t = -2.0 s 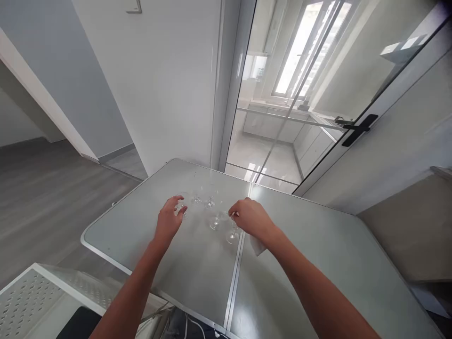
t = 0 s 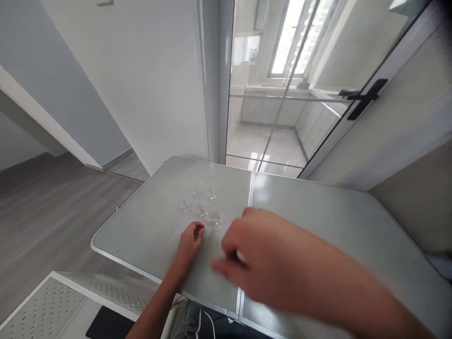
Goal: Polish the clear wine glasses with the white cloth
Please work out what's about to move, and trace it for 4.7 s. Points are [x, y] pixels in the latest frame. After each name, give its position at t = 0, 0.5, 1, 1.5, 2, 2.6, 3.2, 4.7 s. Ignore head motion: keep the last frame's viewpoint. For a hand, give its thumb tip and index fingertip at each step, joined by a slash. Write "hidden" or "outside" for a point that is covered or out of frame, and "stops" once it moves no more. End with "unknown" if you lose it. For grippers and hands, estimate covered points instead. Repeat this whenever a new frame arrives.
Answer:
white cloth: hidden hidden hidden [278, 214] [284, 219] [292, 227] [280, 219] [268, 227]
clear wine glass: [215, 218] [215, 218] [215, 218] [217, 220] [254, 211] [260, 221] [266, 224] [266, 231]

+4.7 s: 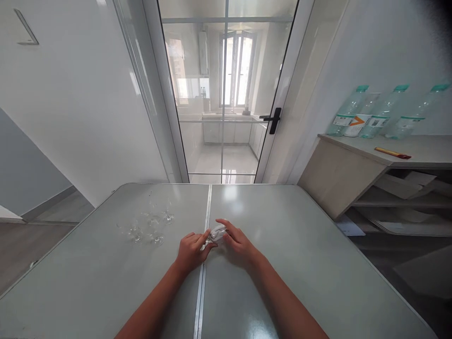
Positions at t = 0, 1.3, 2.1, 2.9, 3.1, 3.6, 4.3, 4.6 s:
white cloth: [218, 233] [224, 233] [228, 233] [227, 226] [220, 233] [233, 223] [224, 238] [223, 240]
clear wine glass: [213, 236] [221, 238] [225, 237] [223, 231] [219, 236] [220, 232] [222, 244] [223, 246]
left hand: [214, 242]/[213, 230] [219, 243]/[218, 230] [217, 245]/[216, 232] [216, 242]/[214, 230] [215, 244]/[213, 232] [215, 240]/[213, 231] [220, 250]/[215, 253] [218, 250]/[214, 254]
right hand: [225, 233]/[218, 221] [229, 230]/[223, 220] [233, 226]/[229, 222] [235, 222]/[229, 216] [222, 236]/[218, 223] [244, 214]/[241, 209] [232, 226]/[226, 229] [228, 227]/[219, 232]

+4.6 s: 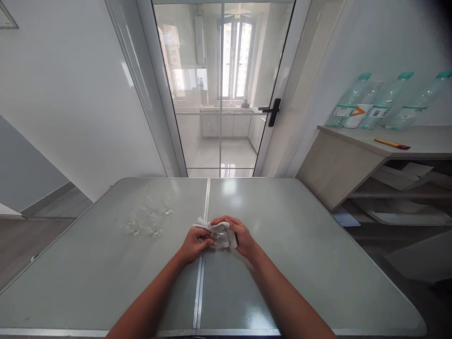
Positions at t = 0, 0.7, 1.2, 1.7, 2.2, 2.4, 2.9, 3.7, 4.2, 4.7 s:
white cloth: [220, 233] [226, 209] [214, 236] [218, 239] [212, 239] [215, 240] [220, 247] [217, 245] [218, 249] [219, 251]
clear wine glass: [218, 237] [211, 220] [212, 236] [213, 222] [211, 221] [215, 224] [206, 223] stops
left hand: [215, 242]/[211, 246] [207, 224]/[209, 229] [214, 239]/[212, 240] [211, 227]/[211, 227] [206, 227]/[216, 230] [213, 228]/[213, 237] [205, 222]/[208, 214] [207, 224]/[204, 212] [201, 223]/[204, 213] [201, 224]/[204, 213]
right hand: [225, 220]/[216, 224] [219, 230]/[211, 214] [217, 233]/[207, 234] [231, 211]/[213, 212] [212, 231]/[210, 215] [215, 229]/[214, 223] [209, 233]/[210, 233] [211, 235]/[212, 234] [208, 234]/[208, 237] [208, 236]/[208, 236]

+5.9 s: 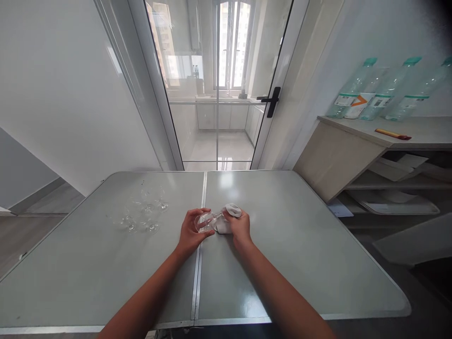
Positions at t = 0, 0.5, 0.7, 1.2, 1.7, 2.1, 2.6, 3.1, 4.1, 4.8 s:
white cloth: [227, 218] [223, 213] [221, 210] [221, 210] [223, 212] [226, 224] [215, 237] [227, 230] [235, 226] [233, 230]
clear wine glass: [208, 221] [205, 218] [202, 215] [202, 215] [201, 215] [197, 212] [201, 214] [230, 200] [243, 196] [244, 197]
clear wine glass: [149, 221] [149, 221] [149, 221] [149, 221] [149, 221] [149, 221] [149, 221] [149, 221] [153, 211] [186, 208]
left hand: [213, 232]/[202, 215] [210, 228]/[197, 211] [208, 227]/[195, 210] [207, 226]/[194, 209] [207, 226]/[196, 209] [202, 217]/[190, 204] [207, 219]/[199, 203] [190, 209]/[187, 206] [161, 208]/[156, 205] [183, 215]/[184, 213]

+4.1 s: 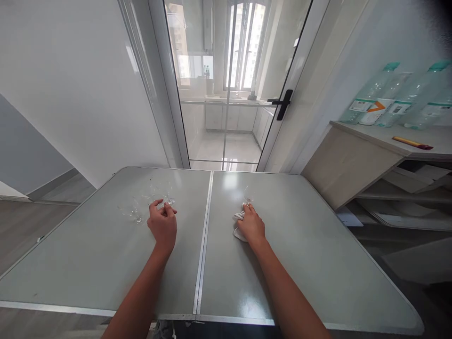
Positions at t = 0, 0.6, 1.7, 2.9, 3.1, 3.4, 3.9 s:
white cloth: [239, 227] [236, 231] [220, 243] [224, 215] [223, 218] [220, 222] [229, 228]
clear wine glass: [161, 205] [192, 205] [217, 211] [219, 218] [219, 219] [217, 224] [223, 228]
left hand: [168, 204]/[164, 200] [189, 211]/[190, 210] [215, 219]/[214, 207] [216, 226]/[215, 211] [215, 227]/[215, 212] [214, 229]/[217, 216] [219, 229]/[224, 226]
right hand: [243, 221]/[243, 206] [240, 223]/[236, 216] [214, 232]/[205, 230] [231, 214]/[226, 209] [228, 219]/[229, 212] [223, 230]/[226, 222] [224, 237]/[232, 222]

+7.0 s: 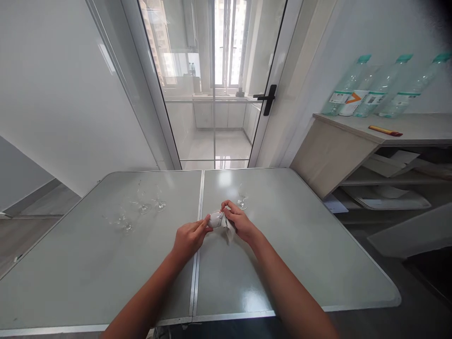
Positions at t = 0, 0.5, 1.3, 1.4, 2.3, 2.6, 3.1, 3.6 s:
white cloth: [222, 224] [215, 228] [218, 218] [218, 224] [218, 212] [223, 202] [215, 212] [218, 222]
clear wine glass: [215, 221] [209, 229] [212, 220] [211, 225] [213, 216] [212, 222] [216, 227] [217, 233]
left hand: [208, 227]/[212, 217] [206, 223]/[207, 235] [209, 225]/[208, 215] [208, 224]/[212, 221] [206, 223]/[206, 213] [207, 229]/[209, 217] [210, 234]/[211, 223] [210, 237]/[211, 230]
right hand: [224, 208]/[224, 210] [214, 239]/[207, 218] [214, 229]/[211, 210] [213, 237]/[210, 218] [225, 205]/[224, 200] [232, 203]/[230, 203] [222, 219]/[218, 204] [223, 231]/[214, 220]

